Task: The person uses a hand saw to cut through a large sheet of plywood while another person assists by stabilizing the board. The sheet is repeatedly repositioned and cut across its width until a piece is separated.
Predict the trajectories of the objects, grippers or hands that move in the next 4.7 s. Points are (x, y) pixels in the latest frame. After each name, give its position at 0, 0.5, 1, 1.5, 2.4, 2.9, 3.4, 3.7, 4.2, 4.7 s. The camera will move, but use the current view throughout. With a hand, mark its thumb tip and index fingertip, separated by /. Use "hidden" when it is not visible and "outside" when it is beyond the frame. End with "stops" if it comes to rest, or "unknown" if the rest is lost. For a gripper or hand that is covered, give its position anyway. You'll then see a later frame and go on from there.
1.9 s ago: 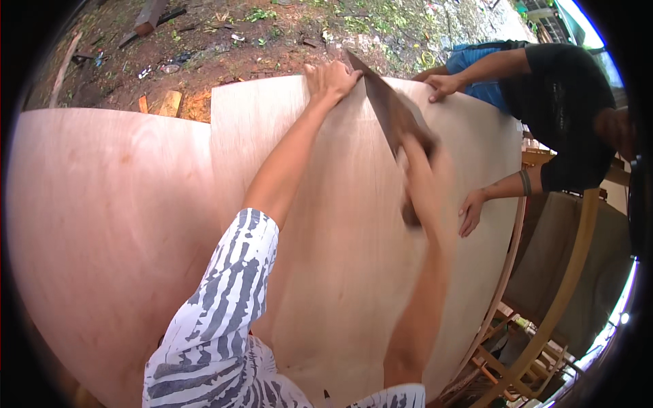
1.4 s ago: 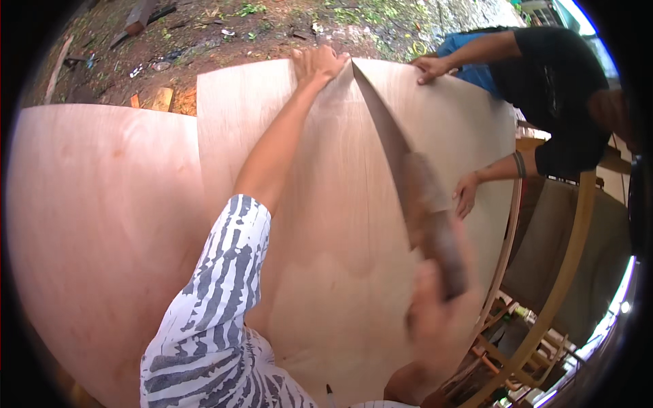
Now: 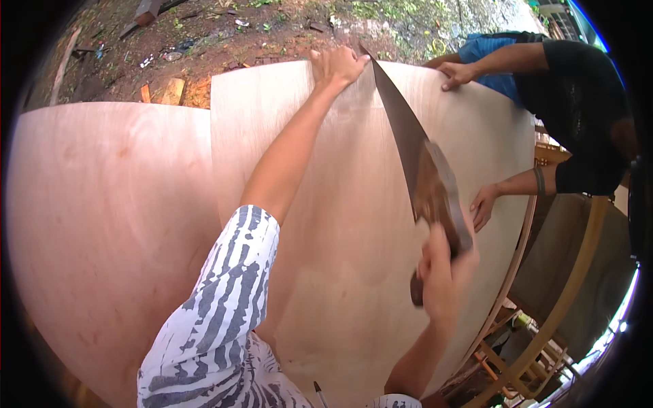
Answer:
hand saw with wooden handle: (420, 168) (396, 93) (398, 85) (405, 173) (396, 101) (399, 110) (396, 132) (402, 161) (405, 117) (399, 108)
left hand: (367, 58)/(349, 69) (366, 75)/(356, 54) (367, 75)/(358, 59) (356, 72)/(345, 58) (361, 77)/(351, 62) (361, 73)/(351, 59) (357, 72)/(346, 60) (348, 71)/(337, 60) (361, 73)/(351, 60) (363, 74)/(352, 62)
right hand: (431, 226)/(442, 200) (404, 120)/(409, 112) (402, 111)/(405, 103) (416, 232)/(430, 203) (404, 129)/(409, 123) (410, 136)/(414, 130) (419, 177)/(426, 162) (429, 206)/(432, 189) (409, 137)/(415, 133) (404, 138)/(409, 131)

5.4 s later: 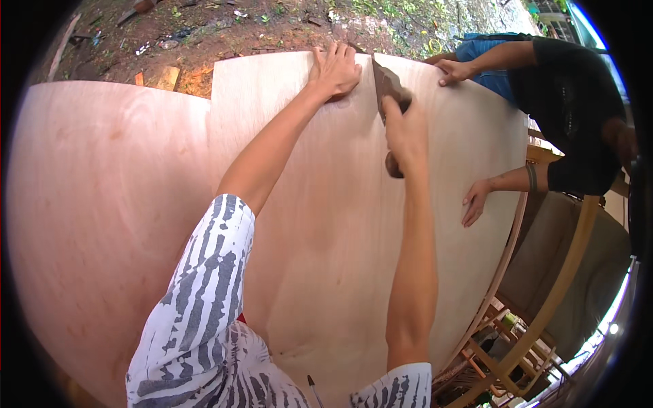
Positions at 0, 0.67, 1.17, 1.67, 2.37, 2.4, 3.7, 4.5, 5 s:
hand saw with wooden handle: (390, 90) (389, 89) (378, 113) (426, 217) (388, 154) (382, 125) (437, 305) (385, 266) (385, 266)
large pale plywood sheet: (359, 216) (359, 216) (359, 216) (359, 216) (359, 216) (359, 216) (359, 216) (374, 295) (364, 291)
left hand: (356, 62)/(346, 50) (354, 61)/(344, 47) (339, 61)/(330, 47) (347, 57)/(337, 44) (335, 54)/(324, 39) (343, 56)/(332, 42) (308, 81)/(293, 47) (229, 226)/(235, 212) (223, 220)/(232, 204)
right hand: (391, 103)/(397, 101) (393, 104)/(398, 103) (383, 129)/(390, 119) (453, 300)/(463, 265) (408, 212)/(413, 192) (401, 178)/(407, 164) (438, 402)/(436, 386) (338, 370)/(339, 364) (292, 389)/(292, 380)

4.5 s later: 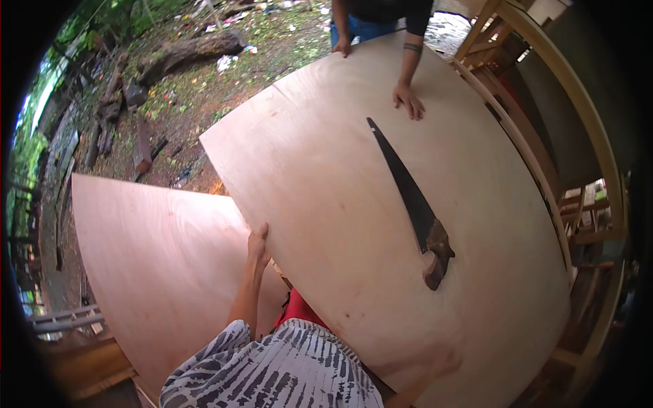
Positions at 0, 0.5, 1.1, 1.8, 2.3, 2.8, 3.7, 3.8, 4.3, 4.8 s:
hand saw with wooden handle: (416, 209) (416, 209) (416, 209) (375, 155) (355, 146) (332, 126) (365, 139) (325, 123) (374, 134) (350, 129)
large pale plywood sheet: (398, 214) (408, 234) (403, 206) (359, 181) stops
left hand: (267, 223)/(271, 218) (259, 217)/(265, 211) (282, 198)/(261, 176) (299, 138)/(272, 116) (299, 140)/(272, 117) (300, 141)/(273, 119) (305, 136)/(273, 115) (303, 138)/(272, 117) (312, 132)/(286, 109) unknown
right hand: (453, 349)/(453, 345) (419, 404)/(418, 397) (453, 326)/(453, 328) (407, 186)/(409, 184) (373, 166)/(378, 146) (322, 123)/(328, 117) (343, 133)/(349, 122) (314, 121)/(321, 116) (378, 141)/(385, 129) (337, 118)/(347, 114)

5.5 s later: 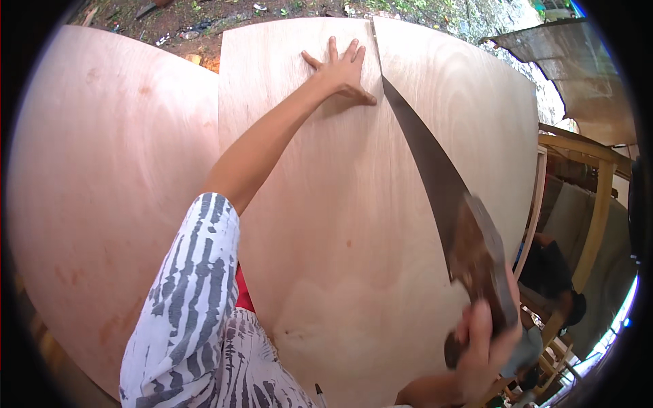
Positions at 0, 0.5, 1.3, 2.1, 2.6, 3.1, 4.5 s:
hand saw with wooden handle: (454, 214) (402, 135) (443, 237) (422, 218) (434, 228) (399, 151) (402, 130)
right hand: (473, 282)/(480, 248) (420, 168)/(428, 154) (450, 308)/(462, 276) (429, 278)/(443, 251) (441, 295)/(448, 270) (408, 180)/(412, 172) (415, 155)/(417, 154)

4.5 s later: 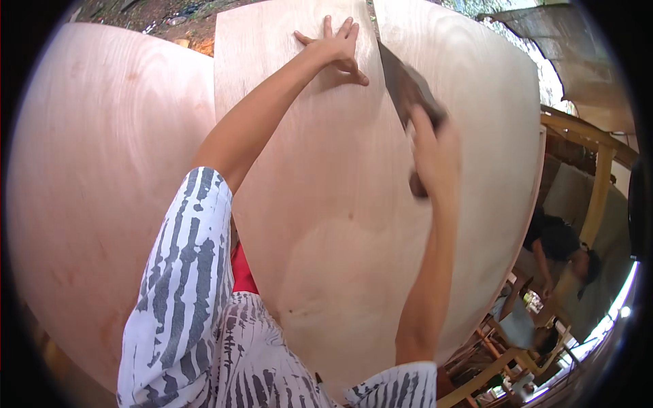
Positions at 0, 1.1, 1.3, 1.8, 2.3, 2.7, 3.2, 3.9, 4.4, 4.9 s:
hand saw with wooden handle: (410, 94) (425, 171) (408, 82) (431, 178) (445, 210) (409, 90) (463, 238) (466, 240) (434, 165) (418, 103)
left hand: (364, 84)/(354, 24) (354, 76)/(342, 18) (368, 81)/(357, 23) (356, 77)/(344, 18) unknown
right hand: (426, 120)/(426, 120) (446, 231)/(451, 206) (414, 93)/(417, 96) (447, 239)/(456, 213) (459, 286)/(467, 261) (410, 103)/(416, 97) (472, 310)/(485, 281) (483, 327)/(495, 295) (450, 197)/(453, 180) (416, 116)/(418, 111)

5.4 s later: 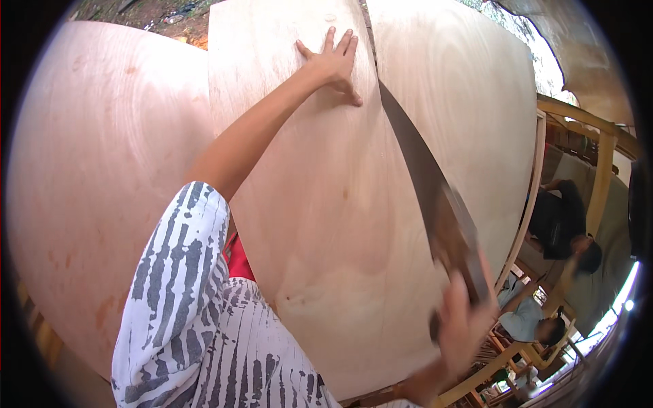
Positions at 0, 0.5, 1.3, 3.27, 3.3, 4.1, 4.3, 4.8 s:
hand saw with wooden handle: (441, 209) (454, 228) (460, 261) (405, 134) (408, 144) (417, 109) (447, 213) (413, 103)
right hand: (458, 268)/(468, 240) (470, 289)/(477, 263) (473, 343)/(489, 312) (409, 146)/(412, 137) (416, 155)/(421, 144) (421, 133)/(428, 121) (466, 269)/(474, 243) (413, 122)/(421, 116)

